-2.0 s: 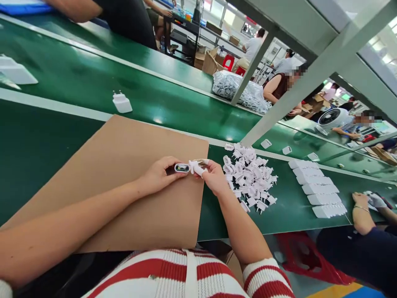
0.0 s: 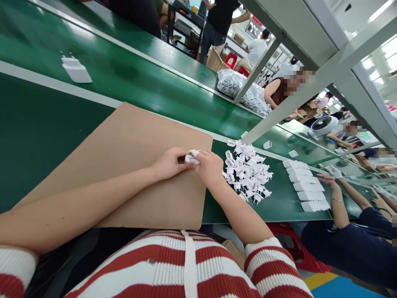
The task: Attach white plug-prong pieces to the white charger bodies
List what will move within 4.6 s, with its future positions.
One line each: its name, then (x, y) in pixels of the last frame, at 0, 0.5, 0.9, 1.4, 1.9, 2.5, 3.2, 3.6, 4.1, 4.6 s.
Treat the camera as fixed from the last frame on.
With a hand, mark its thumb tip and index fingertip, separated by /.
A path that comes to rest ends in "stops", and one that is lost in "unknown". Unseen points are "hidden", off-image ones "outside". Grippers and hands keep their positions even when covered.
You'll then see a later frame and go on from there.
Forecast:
white charger body: (189, 159) (199, 163) (200, 152) (184, 106) (175, 104) stops
white charger body: (244, 135) (244, 135) (244, 135) (244, 135) (238, 130) (201, 139) (184, 158) (178, 161) (176, 162) (179, 163)
white plug-prong piece: (193, 157) (200, 159) (202, 148) (184, 100) (174, 98) stops
white plug-prong piece: hidden hidden hidden (200, 165) (187, 169) (189, 172) (197, 158) (185, 161) (181, 161) (185, 162)
left hand: (196, 163)/(189, 163) (196, 165)/(194, 157) (197, 154)/(194, 148) (180, 111)/(175, 104) (226, 135)/(225, 122) (193, 143)/(188, 131) (189, 174)/(189, 154) (189, 172)/(185, 168) (188, 171)/(182, 170) (189, 171)/(181, 171)
right hand: (199, 160)/(192, 159) (210, 146)/(214, 135) (226, 150)/(222, 145) (199, 169)/(192, 160) (190, 177)/(187, 166) (197, 180)/(186, 170) (193, 159)/(196, 155) (191, 167)/(186, 158) (190, 168)/(184, 163) (191, 171)/(187, 169)

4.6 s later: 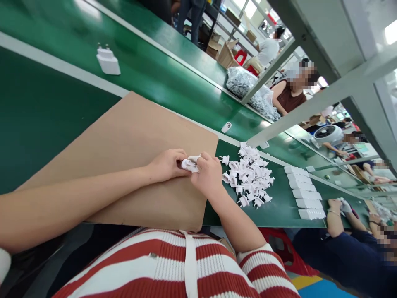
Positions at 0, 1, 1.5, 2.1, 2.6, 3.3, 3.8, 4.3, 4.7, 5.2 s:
white charger body: (187, 165) hidden hidden (184, 96) (139, 74) stops
white charger body: (226, 127) (226, 127) (226, 127) (226, 127) (207, 137) (198, 162) (196, 163) (196, 163) (193, 144) (174, 116)
white plug-prong piece: (192, 163) (195, 172) (188, 130) (182, 92) (136, 64) stops
white plug-prong piece: hidden hidden hidden (235, 161) (242, 156) (209, 160) (202, 158) (201, 159) (205, 141) hidden
right hand: (195, 172)/(192, 170) (191, 167)/(185, 165) (223, 167)/(225, 164) (226, 161)/(221, 155) (228, 151)/(226, 151) (209, 163)/(206, 154) (207, 165)/(197, 159) (205, 165)/(196, 159) (225, 161)/(226, 149) (227, 165)/(228, 161)

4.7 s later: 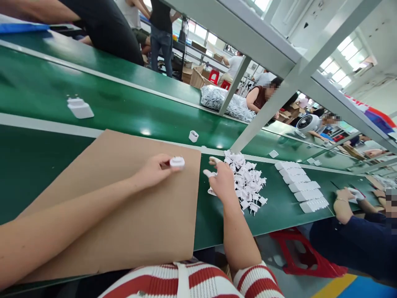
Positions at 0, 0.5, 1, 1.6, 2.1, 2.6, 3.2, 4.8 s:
white charger body: (177, 164) (153, 141) (133, 121) stops
white charger body: (194, 136) (194, 136) (189, 139) (177, 178) (178, 181) (176, 184) (177, 183) (152, 127)
white plug-prong piece: (177, 160) hidden hidden (130, 116) stops
white plug-prong piece: hidden (205, 172) (189, 169) (193, 173) (194, 174) (185, 183) (185, 183) (152, 124)
right hand: (208, 173)/(207, 161) (212, 176)/(213, 172) (200, 176)/(205, 169) (190, 177)/(192, 169) (188, 175)/(188, 166) (188, 184)/(177, 171) (186, 184)/(175, 173) (204, 176)/(202, 166)

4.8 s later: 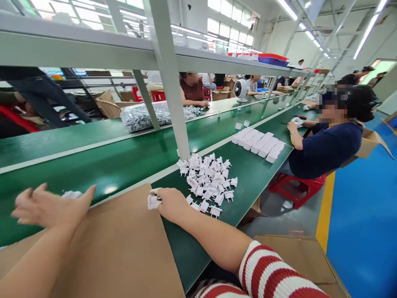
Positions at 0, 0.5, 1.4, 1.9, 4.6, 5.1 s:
white charger body: (71, 196) (28, 219) (28, 219) (28, 219) hidden hidden
white charger body: hidden (179, 155) (165, 214) (170, 210) hidden hidden
white plug-prong piece: (67, 193) (11, 216) (11, 216) (11, 216) hidden hidden
white plug-prong piece: (153, 200) (166, 177) (136, 227) (135, 226) hidden hidden
left hand: (96, 183)/(58, 178) (177, 159)/(174, 148) (134, 237)/(136, 230) (132, 236)/(135, 230) unknown
right hand: (160, 204)/(153, 196) (162, 179)/(164, 173) (146, 224)/(130, 225) (143, 225)/(127, 225) (176, 223)/(186, 214) unknown

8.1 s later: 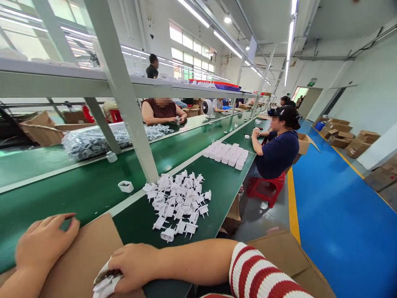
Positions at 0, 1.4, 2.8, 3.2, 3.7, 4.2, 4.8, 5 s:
white charger body: (125, 186) (53, 293) outside hidden hidden hidden outside outside
white charger body: (187, 154) (187, 154) (187, 154) (187, 154) (187, 154) (166, 178) (86, 274) (80, 280)
white plug-prong piece: (104, 286) (87, 265) (49, 295) hidden hidden hidden outside outside
white plug-prong piece: hidden hidden hidden hidden (146, 222) (139, 249) (100, 253) (94, 259)
right hand: (104, 296)/(110, 280) (92, 262)/(99, 252) (102, 266)/(86, 274) (157, 231)/(152, 223) (151, 226)/(146, 221) (139, 262)/(126, 246) (84, 263)/(87, 248) (85, 264)/(90, 250)

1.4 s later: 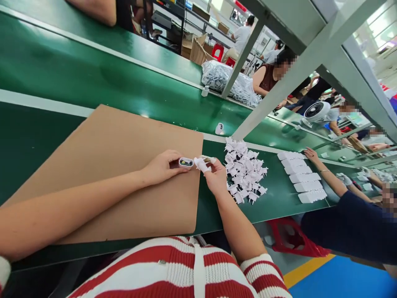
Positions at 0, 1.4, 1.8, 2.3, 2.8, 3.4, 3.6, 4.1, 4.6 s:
white charger body: (185, 162) (173, 160) hidden hidden hidden (127, 94) stops
white charger body: (220, 128) (220, 128) (220, 128) (220, 128) (204, 145) (187, 164) (184, 164) (186, 163) (183, 163)
white plug-prong piece: (200, 164) (183, 161) hidden hidden hidden (124, 85) stops
white plug-prong piece: hidden hidden hidden (220, 167) (210, 179) (201, 162) (196, 161) (198, 158) (189, 163)
right hand: (197, 163)/(198, 159) (192, 168)/(185, 163) (222, 180)/(222, 171) (220, 173)/(221, 167) (206, 186)/(208, 171) (195, 159)/(197, 151) (194, 160)/(196, 154) (194, 158)/(198, 151) (192, 165)/(183, 156)

